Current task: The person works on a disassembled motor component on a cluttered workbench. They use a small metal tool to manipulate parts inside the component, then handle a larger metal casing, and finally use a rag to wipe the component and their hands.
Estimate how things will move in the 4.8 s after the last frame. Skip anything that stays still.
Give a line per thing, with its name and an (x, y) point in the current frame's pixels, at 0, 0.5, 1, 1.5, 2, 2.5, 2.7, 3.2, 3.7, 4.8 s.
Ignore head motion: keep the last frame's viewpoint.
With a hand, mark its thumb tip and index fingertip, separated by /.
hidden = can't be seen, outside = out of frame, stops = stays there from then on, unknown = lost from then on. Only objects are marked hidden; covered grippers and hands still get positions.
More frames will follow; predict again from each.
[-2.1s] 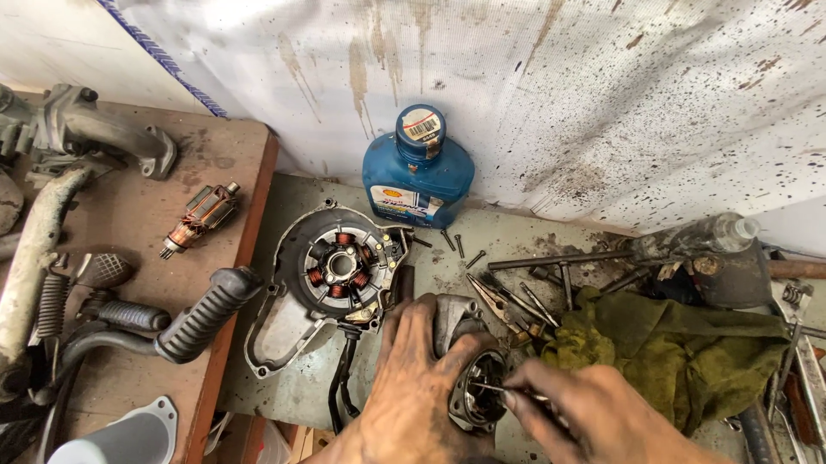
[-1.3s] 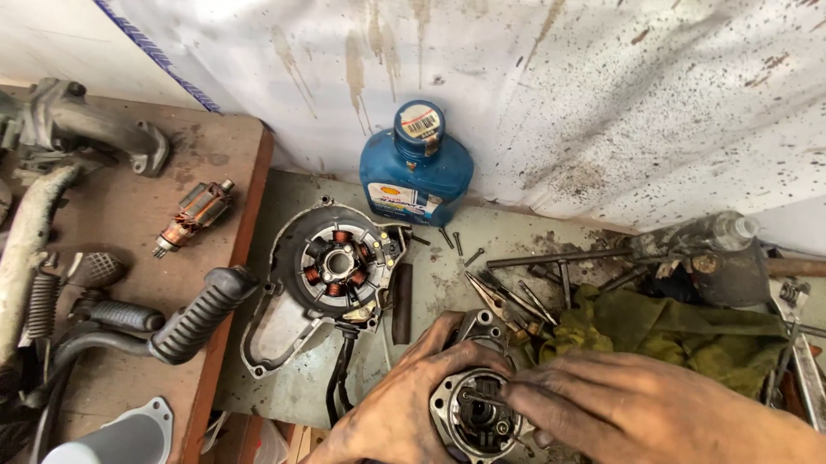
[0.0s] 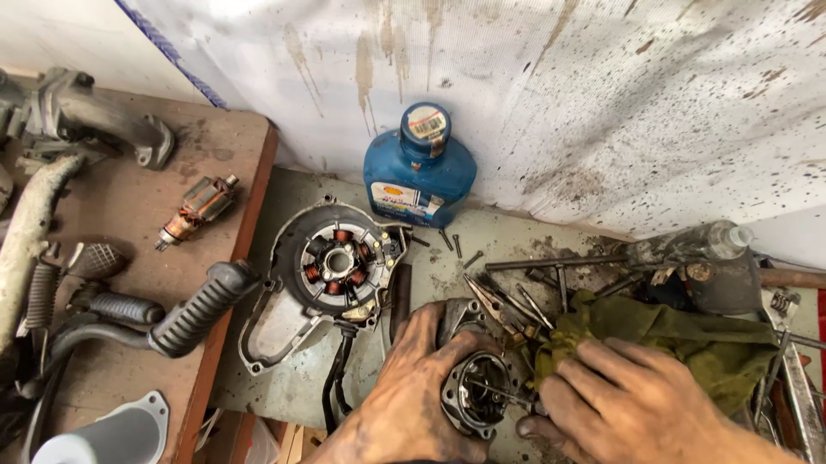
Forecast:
round metal motor housing: (475, 383) (482, 386) (478, 383) (482, 382) (473, 375) (449, 371) (396, 335) (390, 340) (446, 380) (465, 404)
thin metal pick tool: (506, 394) (512, 403) (510, 392) (515, 405) (509, 398) (518, 381) (474, 370) hidden hidden hidden
left hand: (473, 452)/(480, 341) (478, 463)/(494, 353) (469, 451)/(475, 345) (478, 456)/(488, 347) (473, 443)/(484, 339) (470, 434)/(464, 349) (432, 399)/(374, 263) (422, 387)/(396, 304) (447, 448)/(431, 339) (461, 456)/(466, 367)
right hand: (545, 427)/(556, 387) (559, 425)/(554, 390) (559, 423)/(560, 385) (563, 415)/(552, 413) (575, 443)/(570, 418) (538, 386)/(542, 369) (502, 388)/(505, 377) (453, 410)/(442, 384) (493, 403)/(497, 375) (488, 414)/(491, 388)

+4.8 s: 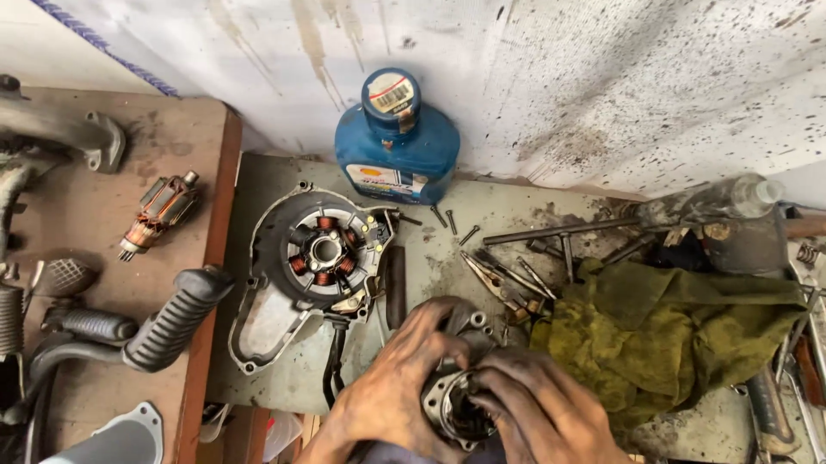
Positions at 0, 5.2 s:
round metal motor housing: (462, 393) (363, 393)
yellow-handled pliers: (503, 291) (722, 297)
left hand: (460, 446)/(460, 355) (331, 443)/(336, 430)
right hand: (487, 402)/(488, 375) (548, 310)/(554, 267)

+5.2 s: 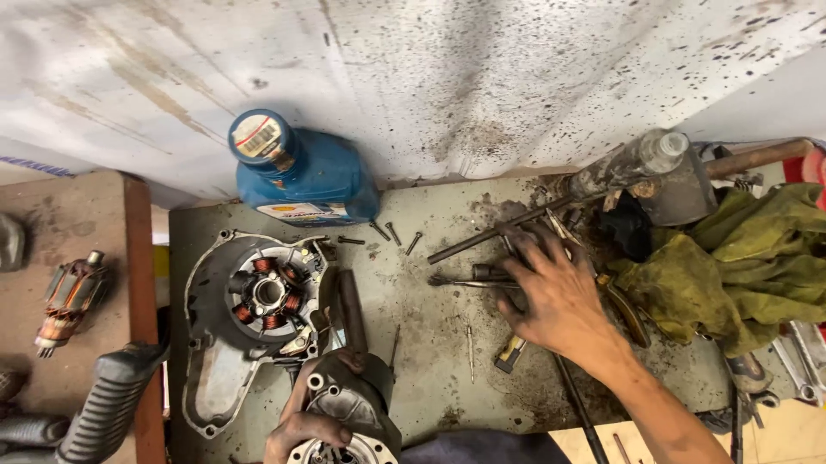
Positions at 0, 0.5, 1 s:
yellow-handled pliers: (604, 281) (580, 295) (580, 295)
right hand: (504, 304)/(500, 260) (460, 292)/(431, 265) (501, 247)/(507, 212)

